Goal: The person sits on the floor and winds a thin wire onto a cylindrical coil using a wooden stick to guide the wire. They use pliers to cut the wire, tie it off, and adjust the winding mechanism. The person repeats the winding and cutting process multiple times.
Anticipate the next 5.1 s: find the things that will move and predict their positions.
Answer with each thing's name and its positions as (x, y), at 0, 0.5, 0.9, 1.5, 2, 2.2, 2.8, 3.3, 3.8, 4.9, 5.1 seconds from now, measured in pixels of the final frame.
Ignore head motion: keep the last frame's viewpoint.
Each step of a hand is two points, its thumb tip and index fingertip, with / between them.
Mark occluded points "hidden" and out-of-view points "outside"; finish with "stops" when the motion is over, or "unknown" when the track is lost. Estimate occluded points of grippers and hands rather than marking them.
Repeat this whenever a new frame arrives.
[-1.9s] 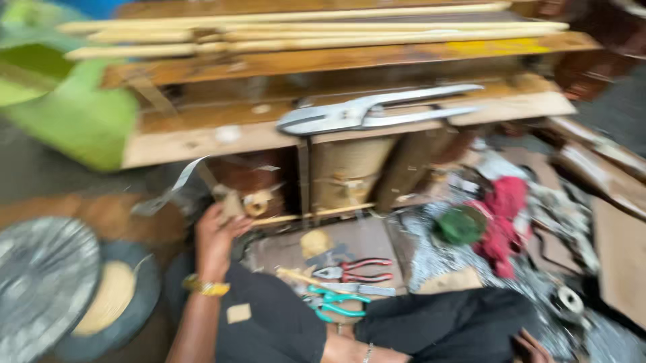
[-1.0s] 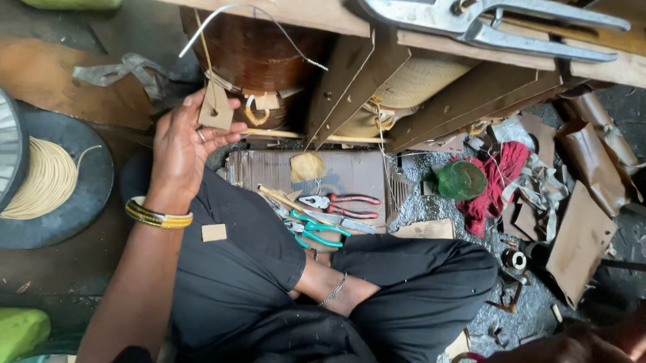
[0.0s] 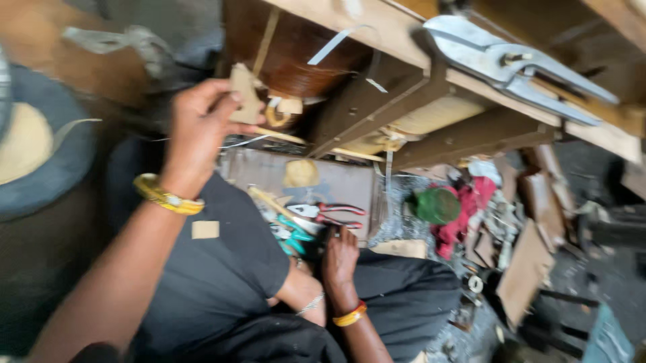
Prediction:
knife with dark handle: (321, 229) (336, 226) (297, 162) (306, 161) (301, 160) (308, 157) (309, 154) (308, 156) (304, 227) hidden hidden
red-handled pliers: (325, 213) (325, 213) (325, 213) (325, 213) (325, 213) (325, 213) (325, 213) (325, 213) (325, 213) (255, 165) (227, 237)
cardboard tag with hole: (244, 95) (247, 101) (250, 106) (252, 108) (252, 109) (254, 112) (255, 112) (256, 108) (246, 103) (251, 117) (251, 119)
paper-covered lead wire: (265, 42) (279, 49) (291, 63) (327, 60) (329, 61) (329, 57) (314, 55) (295, 63) (246, 46) (326, 8) (336, 12)
left hand: (237, 93)/(248, 90) (242, 97)/(252, 92) (246, 102)/(257, 96) (250, 105)/(261, 96) (250, 105)/(261, 95) (253, 106)/(265, 102) (256, 98)/(263, 104) (258, 95)/(261, 106) (246, 85)/(253, 93) (253, 96)/(252, 107) (254, 96)/(249, 111)
right hand: (331, 235)/(333, 217) (330, 225)/(329, 218) (293, 160)/(281, 155) (296, 149)/(281, 145) (293, 142)/(278, 143) (300, 135)/(282, 132) (306, 134)/(287, 129) (302, 133)/(283, 133) (313, 227)/(312, 213) (239, 172)/(243, 166) (226, 205)/(224, 188)

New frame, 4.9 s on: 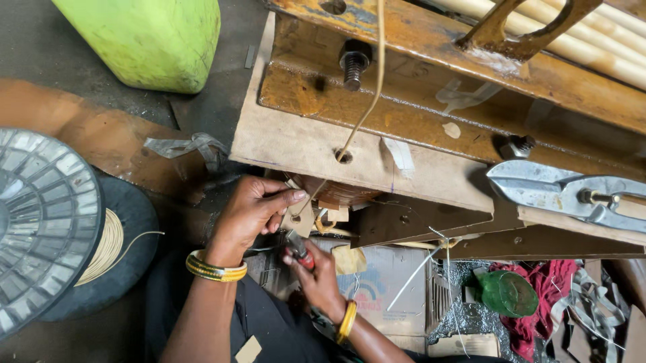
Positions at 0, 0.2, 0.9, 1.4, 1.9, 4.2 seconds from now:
red-handled pliers: (301, 252) (272, 337) (299, 251) (285, 335) (309, 271) (373, 316)
paper-covered lead wire: (368, 111) (376, 111) (382, 109) (393, 104) (385, 103) (360, 133)
left hand: (301, 197)/(300, 206) (302, 197)/(297, 209) (299, 196)/(296, 207) (301, 194)/(293, 209) (301, 189)/(290, 207) (285, 276)/(290, 267)
right hand: (286, 271)/(290, 260) (273, 312)/(271, 289) (286, 254)/(293, 256) (277, 319)/(277, 306) (314, 278)/(313, 263) outside

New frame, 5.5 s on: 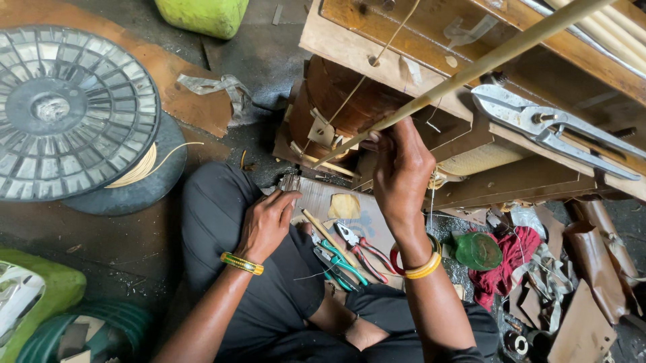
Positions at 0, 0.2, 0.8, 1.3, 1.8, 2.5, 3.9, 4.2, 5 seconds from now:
teal-handled wire cutters: (339, 264) (339, 264) (339, 264) (339, 264) (339, 264) (339, 264) (476, 356) (382, 314) (369, 299)
long cream insulating tube: (464, 77) (484, 97) (495, 85) (454, 86) (432, 75) (370, 84) (392, 271) (396, 271) (375, 277)
left hand: (290, 204)/(297, 194) (298, 194)/(305, 185) (330, 144)/(335, 148) (315, 152)/(314, 145) (369, 131)/(369, 127) (353, 128)/(357, 121) (352, 270)/(353, 261) (365, 272)/(365, 267) (361, 277)/(363, 261)
right hand: (386, 134)/(384, 114) (413, 137)/(411, 122) (413, 135)/(413, 117) (401, 129)/(405, 110) (389, 120)/(400, 106) (385, 254)/(384, 245) (454, 359)/(466, 326) (365, 322)/(362, 317) (352, 302)/(362, 287)

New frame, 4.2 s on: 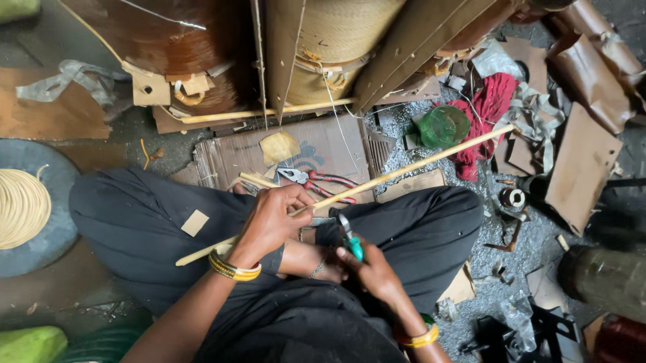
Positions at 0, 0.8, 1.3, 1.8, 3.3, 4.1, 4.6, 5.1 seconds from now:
teal-handled wire cutters: (350, 240) (326, 236) (279, 254) (271, 236) hidden hidden hidden hidden
long cream insulating tube: (345, 195) (323, 211) (265, 234) (220, 239) outside hidden hidden hidden
left hand: (313, 210)/(312, 205) (308, 218)/(305, 201) (253, 244)/(262, 228) (224, 242)/(226, 228) unknown
right hand: (340, 252)/(340, 246) (315, 243)/(326, 221) (270, 268)/(281, 270) (268, 255)/(279, 244) outside unknown

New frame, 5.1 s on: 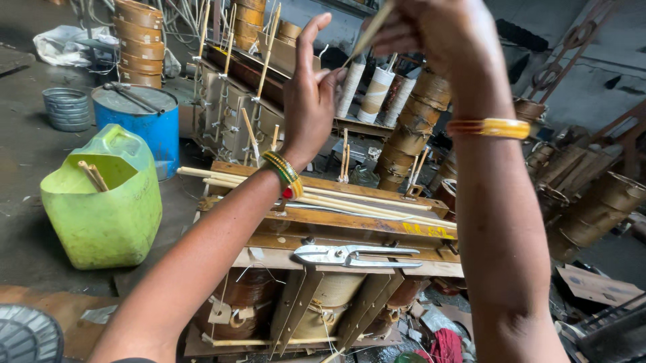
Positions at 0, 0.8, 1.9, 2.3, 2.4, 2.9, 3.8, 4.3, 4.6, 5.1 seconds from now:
long cream insulating tube: (371, 28) (303, 57) (284, 110) (282, 113) (279, 113) (265, 154) (248, 188) (240, 196) (236, 207) (225, 234)
paper-covered lead wire: (345, 66) (288, 118) (261, 187) (256, 186) (257, 187) (257, 135) stops
left hand: (334, 72)/(322, 14) (286, 100)/(300, 121) (261, 218)/(273, 204) (251, 225)/(261, 206) (250, 224)/(263, 206) (210, 252)/(201, 234) (225, 272)/(221, 257) (230, 282)/(227, 277) (230, 283)/(225, 277) (226, 286)/(218, 281)
right hand: outside/(350, 5) (300, 52)/(304, 41) (271, 132)/(273, 118) (268, 126)/(271, 116) (268, 128)/(271, 118) (246, 208)/(248, 192) (229, 242)/(236, 227) (246, 169)/(256, 143) (238, 156)/(245, 159) (221, 201)/(242, 202)

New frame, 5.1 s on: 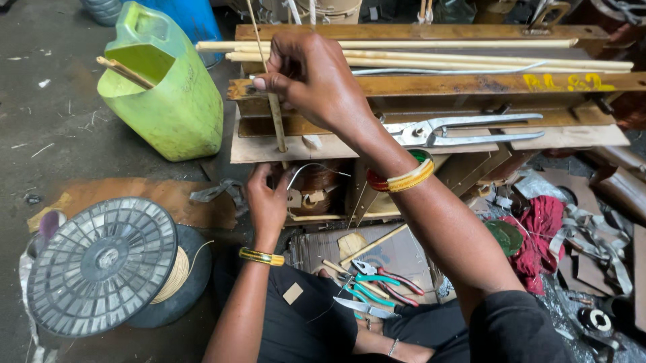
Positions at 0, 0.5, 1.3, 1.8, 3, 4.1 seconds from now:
long cream insulating tube: (277, 121) (276, 153) (276, 166) (280, 175) (285, 180) (295, 187)
paper-covered lead wire: (256, 35) (263, 84) (264, 95) (267, 109) (270, 126) (286, 167)
left hand: (293, 173)/(284, 169) (286, 190)/(280, 185) (289, 194)/(282, 188) (289, 185)/(285, 185) (286, 175)/(279, 168) (245, 165)/(246, 160)
right hand: (256, 81)/(283, 79) (245, 63)/(263, 59) (243, 58)/(260, 60) (247, 57)/(258, 61) (361, 137)/(363, 131) (364, 308)/(360, 292)

